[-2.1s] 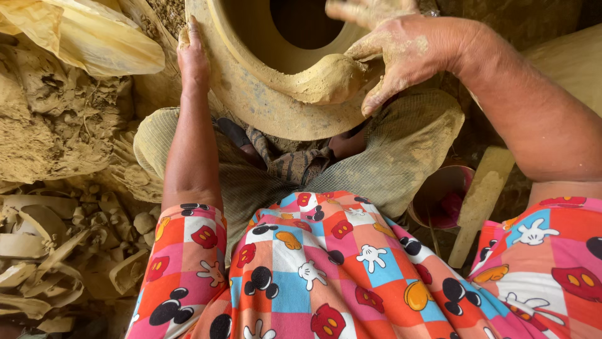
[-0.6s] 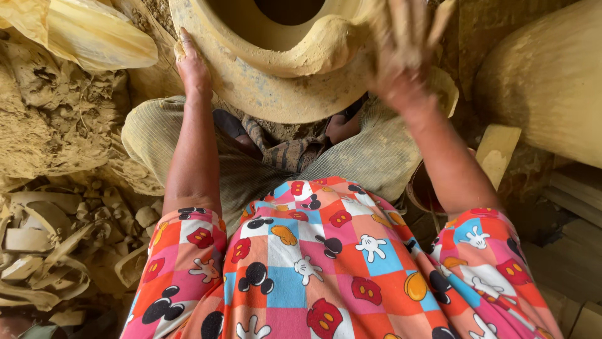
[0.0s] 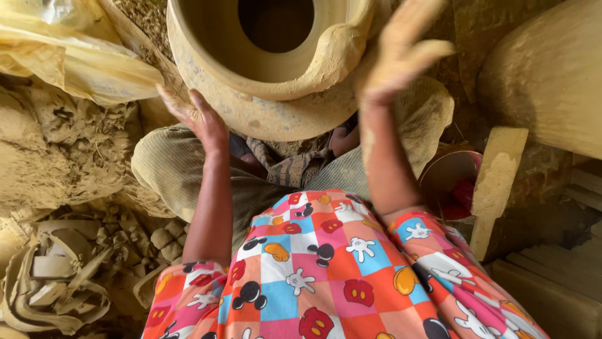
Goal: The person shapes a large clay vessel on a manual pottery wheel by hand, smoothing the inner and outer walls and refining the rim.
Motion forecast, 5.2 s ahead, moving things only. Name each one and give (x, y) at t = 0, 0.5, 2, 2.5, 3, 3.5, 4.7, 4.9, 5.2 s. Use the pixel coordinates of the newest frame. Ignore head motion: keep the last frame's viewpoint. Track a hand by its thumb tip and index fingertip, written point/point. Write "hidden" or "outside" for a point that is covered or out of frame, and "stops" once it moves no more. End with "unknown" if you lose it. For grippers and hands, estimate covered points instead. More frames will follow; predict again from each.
large wet clay vessel: (273, 38) (284, 24) (283, 42) (280, 29) (284, 34) (295, 41) (273, 10) (251, 10) (267, 5)
left hand: (193, 88)/(158, 84) (298, 101)/(274, 2) (293, 110)/(266, 24) (300, 112)/(270, 27) (301, 111)/(266, 22) (302, 110)/(265, 30) (294, 117)/(263, 39) (285, 116)/(243, 34) (294, 116)/(256, 34)
right hand: (465, 28)/outside (453, 19)/outside (433, 0)/outside outside outside outside (403, 21)/outside outside (368, 19)/outside

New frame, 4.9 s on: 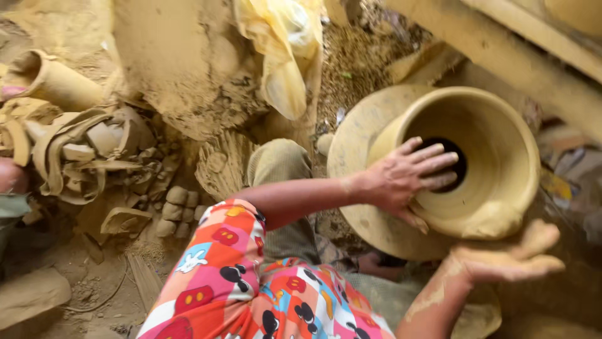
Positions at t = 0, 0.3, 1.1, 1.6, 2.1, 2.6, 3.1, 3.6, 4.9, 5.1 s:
round pottery wheel: (376, 174) (376, 174) (376, 174) (376, 174) (375, 181) (371, 182) (371, 181) (369, 180) (379, 182) (375, 190)
large wet clay vessel: (451, 162) (463, 170) (459, 177) (465, 183) (455, 178) (454, 188) (454, 194) (460, 188) (458, 182) (449, 188)
left hand: (419, 232)/(455, 176) (424, 238)/(460, 183) (416, 225)/(458, 179) (418, 229)/(466, 171) (363, 136)/(341, 127) (362, 142)/(347, 132) (367, 136)/(349, 125) (369, 129)/(359, 126) (354, 137)/(339, 136) (354, 125)/(340, 124)
right hand: (549, 260)/(553, 222) (528, 247)/(567, 235) (450, 225)/(557, 214) (461, 215)/(522, 202) (460, 213)/(500, 203) (465, 217)/(492, 207) (477, 219)/(469, 211) (470, 207)/(436, 190) (517, 224)/(558, 208) (581, 241)/(594, 211)

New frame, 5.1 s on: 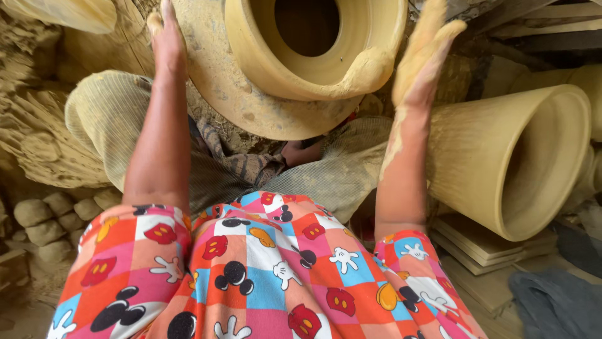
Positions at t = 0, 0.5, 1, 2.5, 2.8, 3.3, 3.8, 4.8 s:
round pottery wheel: (249, 80) (245, 77) (252, 73) (261, 75) (250, 74) (265, 69) (250, 56) (263, 75)
large wet clay vessel: (312, 38) (313, 33) (316, 26) (311, 19) outside outside outside (305, 9)
left hand: (167, 6)/(151, 14) (187, 30)/(172, 32) (192, 36)/(172, 40) (192, 49)/(170, 49) outside (190, 6)/(175, 1) (193, 15)/(168, 10) (199, 38)/(176, 31)
right hand: (440, 31)/outside (451, 24)/outside (428, 36)/(437, 6) (439, 26)/(425, 0) (444, 21)/outside outside outside outside

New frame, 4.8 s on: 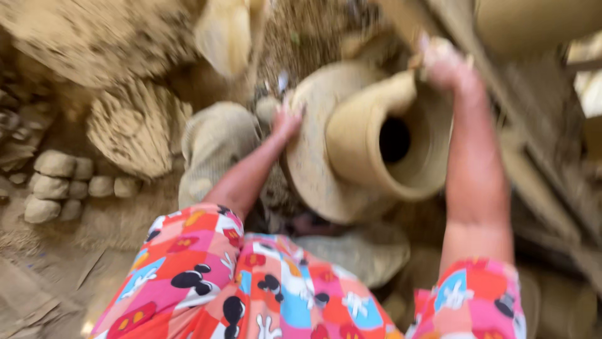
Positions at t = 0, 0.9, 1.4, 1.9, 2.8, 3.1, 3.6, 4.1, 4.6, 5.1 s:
round pottery wheel: (329, 151) (333, 143) (328, 142) (329, 140) (319, 139) (317, 143) (318, 141) (326, 137) (319, 139) (319, 134)
large wet clay vessel: (400, 132) (398, 128) (396, 126) (415, 128) (424, 142) stops
left hand: (304, 104)/(289, 91) (312, 106)/(294, 91) (312, 102)/(294, 87) (300, 131)/(280, 118) (307, 86)/(296, 86) (300, 99)/(287, 95) (300, 98)/(289, 95) (306, 99)/(290, 89) (303, 86)/(285, 81) (303, 87)/(291, 88)

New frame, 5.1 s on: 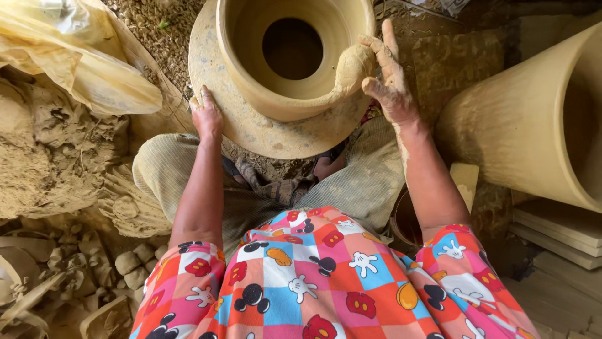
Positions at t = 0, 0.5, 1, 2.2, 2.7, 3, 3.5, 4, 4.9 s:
round pottery wheel: (259, 108) (255, 116) (258, 118) (254, 112) (256, 116) (254, 108) (259, 99) (256, 109) (260, 123)
large wet clay vessel: (294, 49) (295, 58) (299, 61) (290, 55) (292, 55) (285, 48) (281, 31) (297, 45) (300, 65)
left hand: (205, 90)/(203, 97) (204, 87)/(200, 93) (211, 86)/(201, 91) (203, 80)/(194, 87) (202, 79)/(195, 83) (202, 80)/(184, 89) (206, 75)/(194, 85) (209, 85)/(194, 90) (205, 88)/(199, 93)
right hand: (368, 88)/(366, 37) (370, 84)/(355, 53) (387, 35)/(389, 6) (362, 84)/(353, 52) (353, 43)/(346, 38) (343, 72)/(333, 56) (336, 97)/(336, 77) (336, 122)/(337, 85) (389, 77)/(361, 47)

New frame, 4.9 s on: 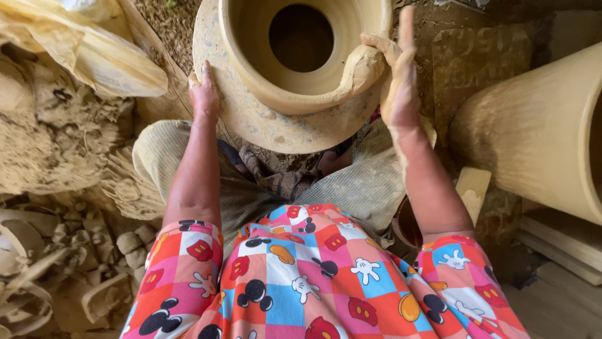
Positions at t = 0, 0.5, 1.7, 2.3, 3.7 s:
round pottery wheel: (263, 104) (265, 103) (263, 103) (264, 104) (280, 103)
left hand: (206, 64)/(200, 69) (208, 66)/(194, 70) (202, 67)/(199, 67) (207, 72)/(195, 75) (220, 70)/(223, 76)
right hand: (402, 62)/(373, 26) (384, 69)/(356, 43) (395, 81)/(371, 43) (343, 108)/(347, 66) (361, 93)/(374, 39)

